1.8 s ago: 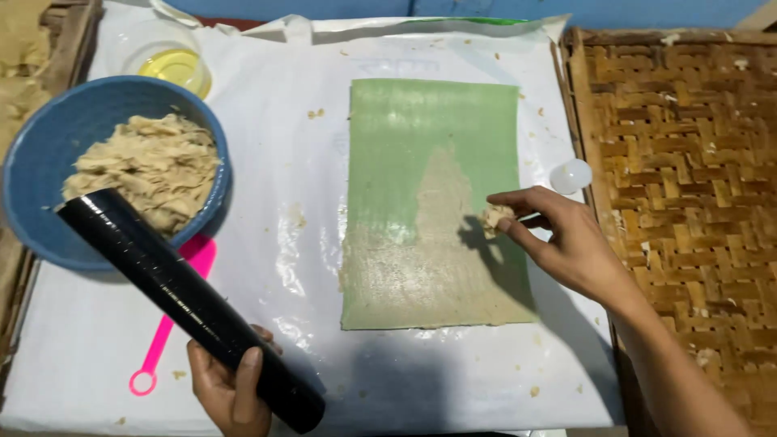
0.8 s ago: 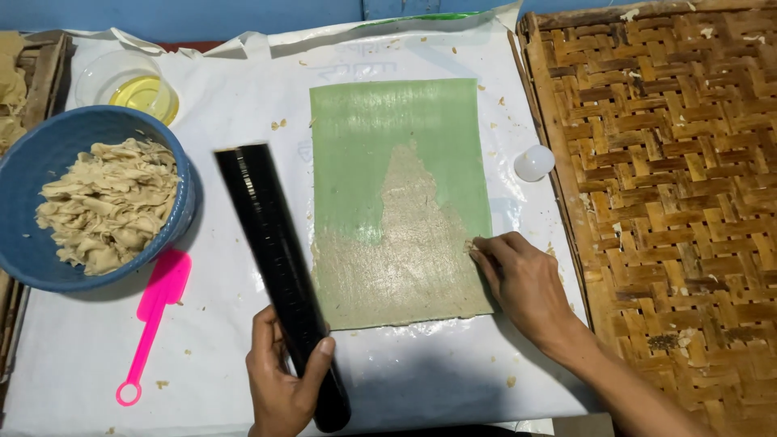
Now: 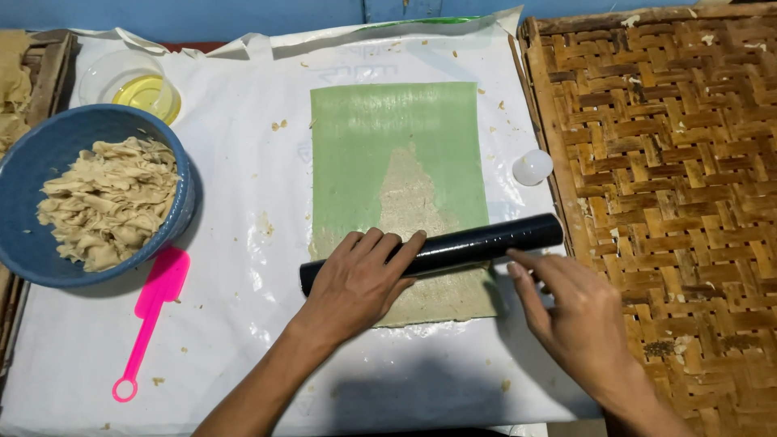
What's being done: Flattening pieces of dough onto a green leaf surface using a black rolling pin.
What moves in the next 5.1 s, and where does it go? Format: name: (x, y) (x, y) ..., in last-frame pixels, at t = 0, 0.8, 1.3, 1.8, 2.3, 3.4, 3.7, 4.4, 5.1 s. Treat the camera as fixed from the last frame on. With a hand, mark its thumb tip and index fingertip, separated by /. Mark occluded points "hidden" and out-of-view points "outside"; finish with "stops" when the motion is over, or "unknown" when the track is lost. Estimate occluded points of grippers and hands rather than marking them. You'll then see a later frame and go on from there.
black rolling pin: (431, 255) (416, 223) (419, 212) (419, 205) (410, 241) (403, 256) (402, 279) (410, 297) (412, 298)
small white plastic cup: (532, 168) (532, 168) (522, 128) (584, 129) (573, 135) stops
left hand: (412, 274)/(418, 229) (418, 185)/(394, 150) (426, 230)/(424, 192) (426, 222)/(417, 180) (438, 243)/(422, 195) (444, 245)/(410, 200) (447, 317)/(418, 253) (427, 306)/(421, 267) (417, 320)/(425, 278)
right hand: (518, 270)/(516, 256) (480, 165)/(492, 131) (514, 138)/(524, 108) (571, 142)/(607, 106) (478, 206)/(480, 169) (459, 206)/(477, 162) (469, 272)/(483, 218) (499, 258)/(498, 231) (493, 301)/(488, 240)

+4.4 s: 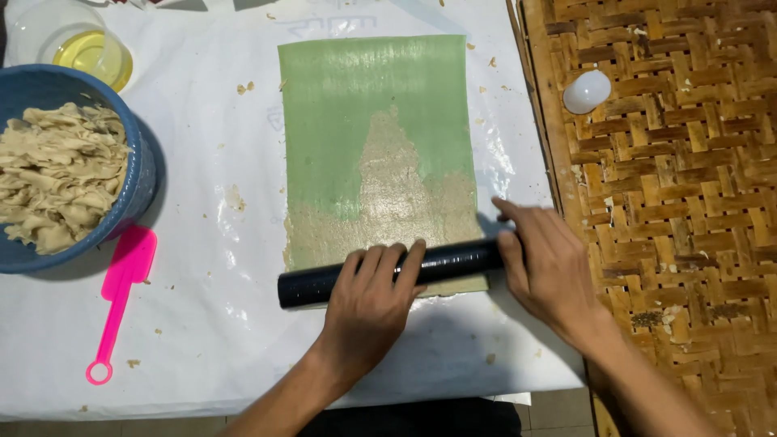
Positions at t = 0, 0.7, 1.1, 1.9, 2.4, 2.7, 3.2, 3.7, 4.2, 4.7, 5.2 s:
black rolling pin: (404, 268) (406, 269) (412, 294) (410, 236) (416, 263) (412, 268) (399, 221) (410, 277) (411, 275) (404, 216) (410, 280)
left hand: (422, 278)/(417, 237) (411, 292)/(421, 249) (418, 320)/(417, 269) (443, 238)/(425, 196) (426, 288)/(430, 252) (435, 296)/(416, 247) (436, 196)/(395, 139) (443, 310)/(414, 258) (445, 308)/(416, 249) (441, 171)/(404, 125) (441, 328)/(422, 277)
right hand: (500, 229)/(499, 200) (491, 273)/(488, 209) (493, 314)/(500, 264) (488, 147)/(501, 116) (493, 285)/(497, 231) (484, 287)/(491, 236) (463, 198)/(474, 144) (481, 302)/(492, 247) (477, 304)/(494, 245) (464, 165)/(478, 120) (469, 329)/(480, 271)

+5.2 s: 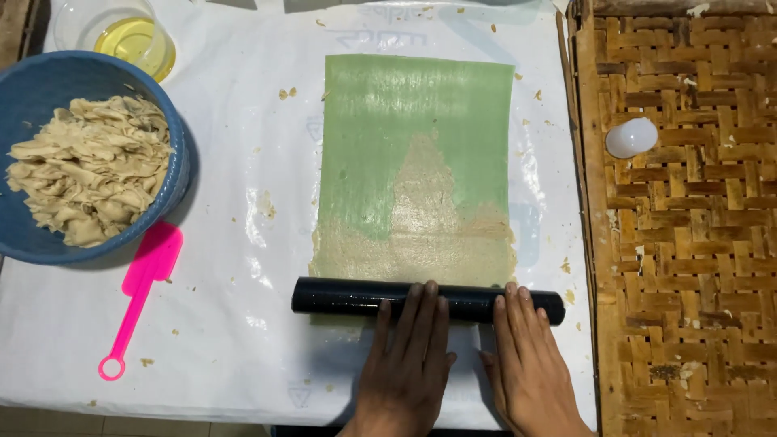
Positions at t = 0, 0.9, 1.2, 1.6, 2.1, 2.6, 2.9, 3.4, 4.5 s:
black rolling pin: (429, 301) (427, 214) (426, 238) (415, 221) (423, 164) (420, 213) (419, 225) (419, 155) (426, 261)
left hand: (457, 356)/(443, 303) (464, 228)/(448, 180) (449, 293)/(439, 240) (450, 261)/(432, 201) (468, 155)/(438, 106) (439, 230)/(441, 190) (450, 235)/(433, 177) (438, 155)/(414, 116) (421, 275)/(407, 219)
right hand: (482, 356)/(501, 301) (551, 131)/(525, 99) (503, 268)/(516, 224) (485, 250)/(514, 195) (513, 92)/(542, 59) (507, 228)/(511, 185) (486, 234)/(502, 183) (499, 69)/(526, 38) (470, 272)/(484, 216)

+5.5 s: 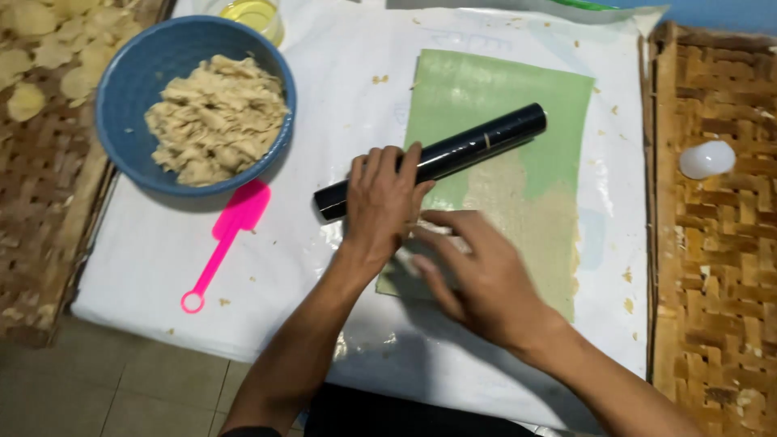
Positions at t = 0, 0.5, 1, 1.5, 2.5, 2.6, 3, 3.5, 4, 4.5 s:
pink plastic spatula: (225, 244) (251, 250) (431, 227) (685, 261) (638, 250) (633, 257) (638, 252) (626, 265) (617, 302) (619, 347)
right hand: (417, 259)/(411, 227) (223, 261)/(224, 261) (423, 247)/(408, 218) (666, 257)/(666, 238) (647, 243)/(648, 221) (642, 252)/(644, 230) (648, 247)/(654, 223) (638, 259)/(640, 238) (616, 301)/(628, 278) (615, 343)/(625, 318)

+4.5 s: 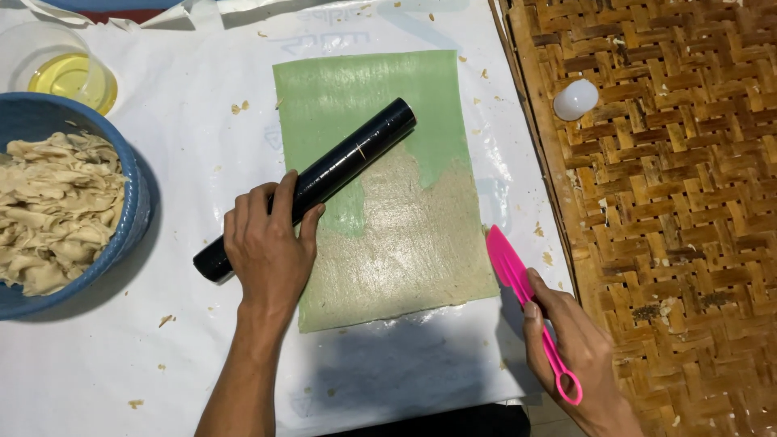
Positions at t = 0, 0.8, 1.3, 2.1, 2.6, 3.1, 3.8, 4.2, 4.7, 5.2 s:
black rolling pin: (306, 189) (306, 189) (308, 188) (307, 186) (305, 186) (315, 181) (309, 184) (303, 183) (308, 181) (277, 174)
pink plastic spatula: (532, 310) (581, 255) (515, 244) stops
tiny dough scrap: (484, 231) (484, 231) (445, 230) (375, 230) (356, 222) hidden hidden hidden hidden hidden
small lump of dough: hidden hidden hidden hidden hidden hidden (3, 181) outside (345, 222) (325, 243)
left hand: (317, 204)/(291, 173) (317, 205)/(291, 173) (318, 206)/(292, 173) (317, 204)/(287, 177) (318, 204)/(285, 176) (313, 224)/(304, 210) (302, 201)/(295, 203) (307, 202)/(295, 205) (315, 198)/(283, 175) (293, 191)/(251, 170)
right hand: (530, 306)/(532, 279) (570, 273)/(571, 250) (504, 281)/(490, 229) (387, 228)/(378, 222) (353, 240)/(355, 233) (225, 231)/(236, 223) (56, 165)/(50, 149) (54, 149)/(55, 137) (359, 225)/(358, 201) (357, 254)/(337, 230)

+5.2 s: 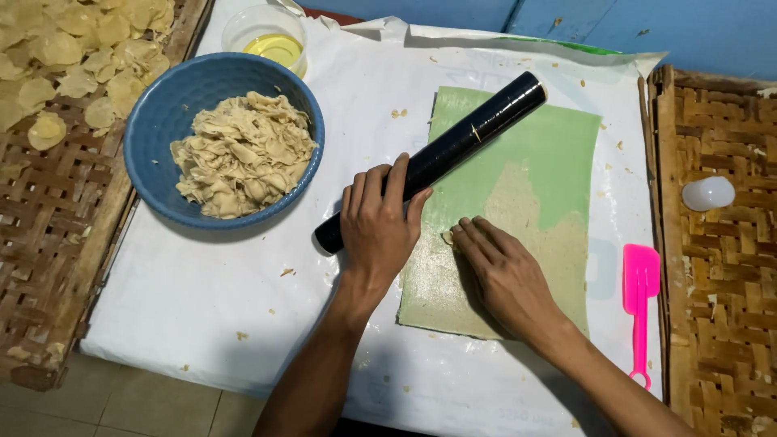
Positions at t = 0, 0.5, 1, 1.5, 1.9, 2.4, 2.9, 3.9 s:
black rolling pin: (425, 168) (409, 131) (407, 143) (449, 281) (455, 285) (449, 264) (461, 303) (456, 283)
green leaf sheet: (505, 211) (494, 214) (509, 253) (500, 250) stops
small lump of dough: (449, 238) (470, 273) stops
left hand: (433, 185)/(404, 158) (410, 166)/(374, 144) (407, 177)/(372, 148) (449, 298)/(447, 260) (457, 305)/(441, 253) (440, 277)/(440, 241) (442, 326)/(447, 281) (466, 269)/(428, 226)
right hand: (463, 259)/(451, 231) (448, 109)/(449, 83) (462, 178)/(447, 140) (511, 283)/(511, 245) (499, 282)/(495, 237) (495, 233)/(497, 193) (502, 313)/(510, 259) (498, 254)/(505, 207)

